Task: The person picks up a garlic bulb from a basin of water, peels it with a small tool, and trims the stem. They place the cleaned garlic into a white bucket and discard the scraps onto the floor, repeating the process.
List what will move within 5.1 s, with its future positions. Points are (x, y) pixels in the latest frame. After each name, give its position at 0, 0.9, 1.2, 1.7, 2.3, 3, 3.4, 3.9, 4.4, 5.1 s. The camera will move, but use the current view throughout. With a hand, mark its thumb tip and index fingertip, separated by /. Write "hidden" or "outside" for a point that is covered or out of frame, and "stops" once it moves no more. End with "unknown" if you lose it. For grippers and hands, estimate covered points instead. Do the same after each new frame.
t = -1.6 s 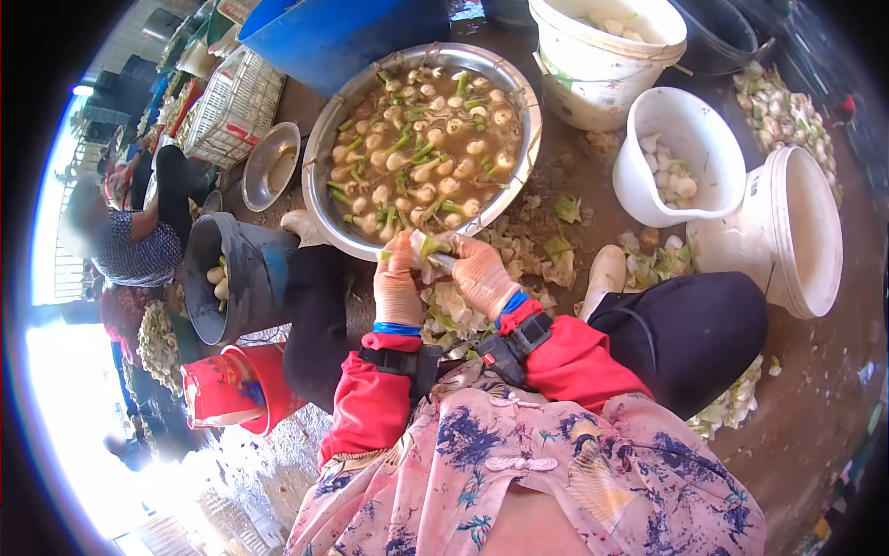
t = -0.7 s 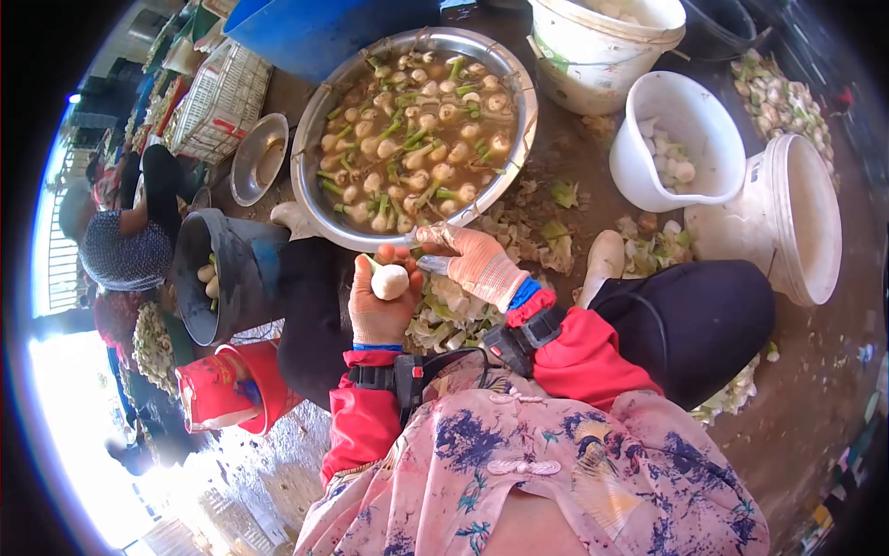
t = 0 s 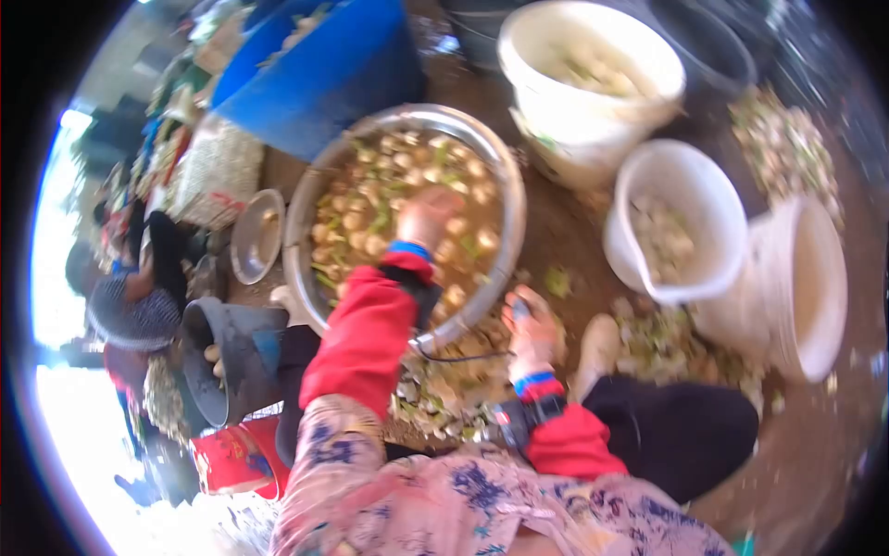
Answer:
small peeling knife: (520, 309) (449, 335) (447, 348) (440, 368) (437, 380) (451, 372) (468, 361) (431, 393) (484, 362) (438, 380)
garlic bulb: hidden (418, 329) (425, 363) (420, 383) (420, 389) (419, 368) (424, 398) (420, 419) (369, 386) (418, 381)
left hand: (453, 209)/(459, 196) (415, 327)/(407, 311) (440, 380)/(414, 344) (440, 400)/(410, 359) (396, 386)/(419, 365) (390, 365)/(418, 366) (422, 411)/(434, 379) (429, 455)/(416, 369) (354, 393)/(365, 380) (415, 392)/(409, 376)
right hand: (517, 301)/(522, 289) (446, 335)/(447, 305) (443, 344)/(438, 332) (441, 368)/(432, 349) (435, 381)/(421, 362) (448, 371)/(434, 349) (462, 356)/(457, 335) (427, 393)/(412, 372) (480, 361)/(466, 341) (441, 377)/(426, 349)

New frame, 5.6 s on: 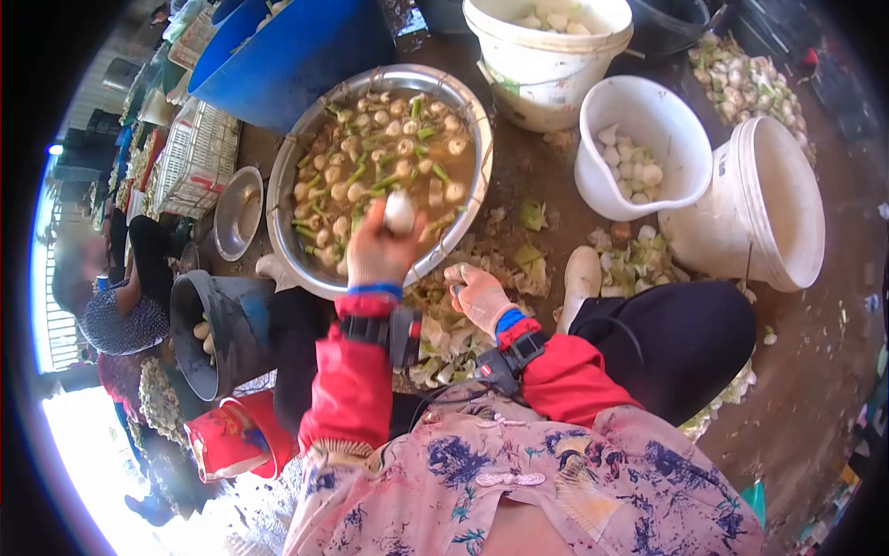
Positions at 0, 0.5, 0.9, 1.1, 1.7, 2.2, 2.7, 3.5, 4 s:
small peeling knife: (456, 288) (523, 222) (460, 242) (427, 275) (426, 281) (410, 299) (415, 301) (474, 245) (433, 268)
garlic bulb: hidden hidden (410, 221) (404, 284) (394, 293) (384, 291) (384, 304) (427, 283) (432, 282)
left hand: (368, 209)/(385, 200) (455, 196)/(465, 188) (405, 228)/(404, 202) (415, 295)/(404, 263) (365, 294)/(375, 275) (360, 280)/(404, 281) (351, 296)/(371, 285) (442, 307)/(443, 290) (443, 314)/(443, 302)
right hand: (455, 289)/(445, 279) (519, 216)/(530, 203) (467, 236)/(464, 218) (422, 272)/(418, 255) (420, 279)/(409, 260) (408, 299)/(392, 285) (404, 296)/(393, 277) (466, 242)/(457, 208) (423, 271)/(416, 249)

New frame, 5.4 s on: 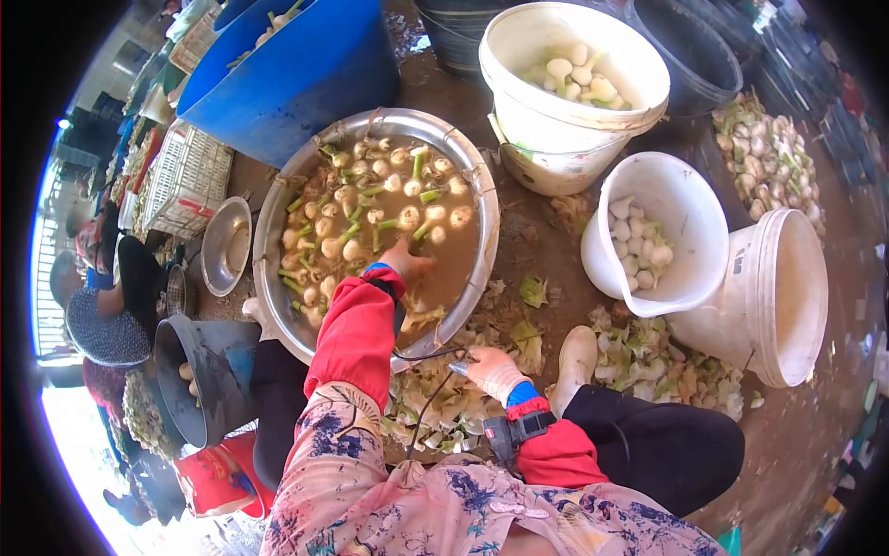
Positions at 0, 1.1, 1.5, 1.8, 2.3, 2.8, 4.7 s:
small peeling knife: (460, 367) (406, 405) (428, 382) (426, 390) (426, 390) (421, 404) (442, 388)
garlic bulb: hidden (395, 386) (403, 403) (404, 403) (395, 393) (389, 398) (390, 333)
left hand: (429, 259)/(413, 253) (370, 372)/(389, 358) (423, 419)/(397, 378) (426, 408)/(400, 391) (365, 390)/(389, 367) (360, 373)/(402, 380) (402, 333)/(398, 316)
right hand: (457, 367)/(465, 354) (404, 397)/(390, 366) (422, 380)/(418, 346) (416, 387)/(412, 353) (421, 392)/(411, 357) (410, 404)/(400, 389) (444, 381)/(434, 372)

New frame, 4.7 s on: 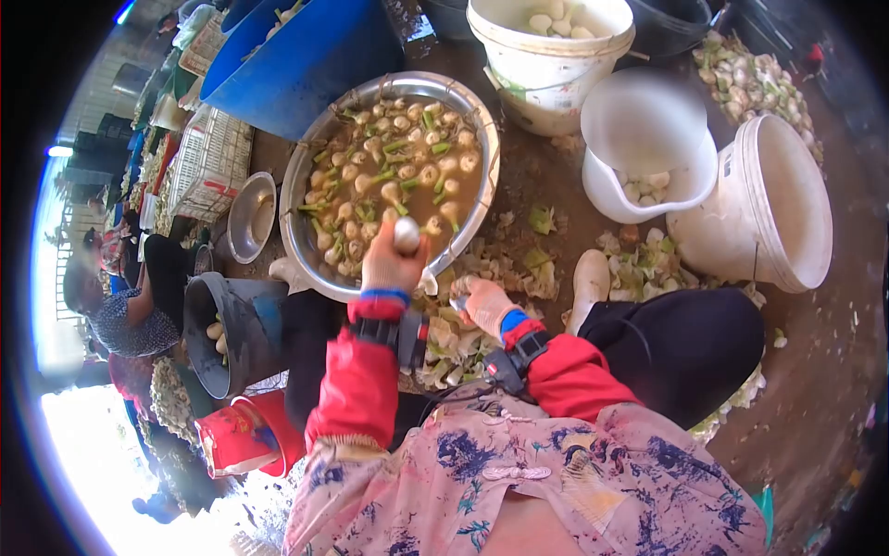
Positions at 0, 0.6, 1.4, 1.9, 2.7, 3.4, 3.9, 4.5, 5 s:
small peeling knife: (458, 303) (512, 245) (433, 296) (443, 301) (442, 289) (442, 285) (430, 290) (430, 298) (466, 284)
garlic bulb: hidden hidden (417, 302) (416, 299) (415, 294) (414, 294) (408, 298) (417, 304) (428, 345)
left hand: (416, 232)/(413, 221) (456, 240)/(438, 242) (433, 315)/(408, 278) (438, 317)/(417, 279) (394, 293)/(401, 274) (414, 301)/(406, 281) (385, 287)/(420, 299) (392, 290)/(415, 283) (409, 356)/(430, 310)
right hand: (460, 296)/(450, 289) (509, 244)/(515, 222) (430, 296)/(422, 274) (435, 300)/(421, 282) (432, 290)/(421, 276) (435, 287)/(426, 262) (426, 287)/(416, 269) (420, 295)/(413, 281) (455, 283)/(449, 272)

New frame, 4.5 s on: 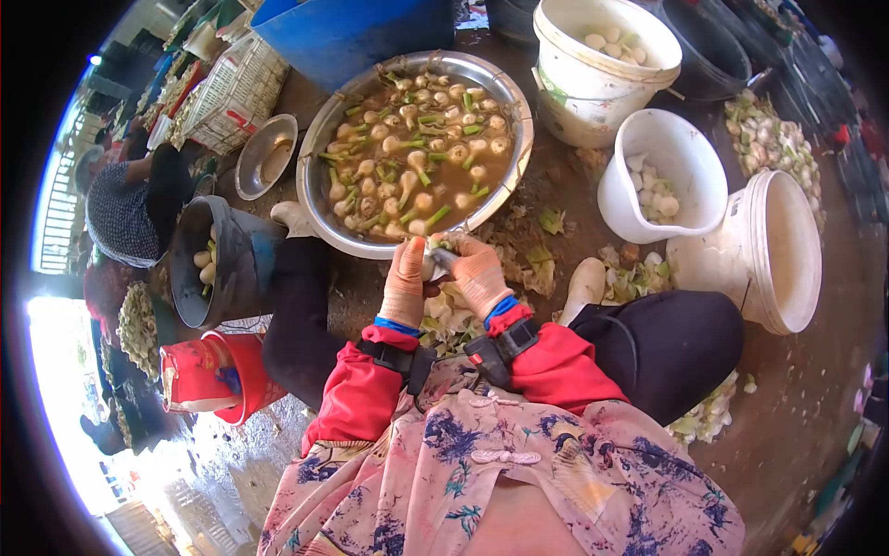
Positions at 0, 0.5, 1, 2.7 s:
small peeling knife: (444, 259) (474, 259) (446, 267) (544, 227)
garlic bulb: (429, 263) (438, 300) (430, 257) hidden
left hand: (412, 241)/(430, 244) (420, 305)/(445, 268) (425, 303)/(430, 257) (449, 231)/(449, 204)
right hand: (436, 254)/(432, 240) (464, 256)/(460, 244) (433, 265)/(429, 245) (545, 230)/(544, 220)

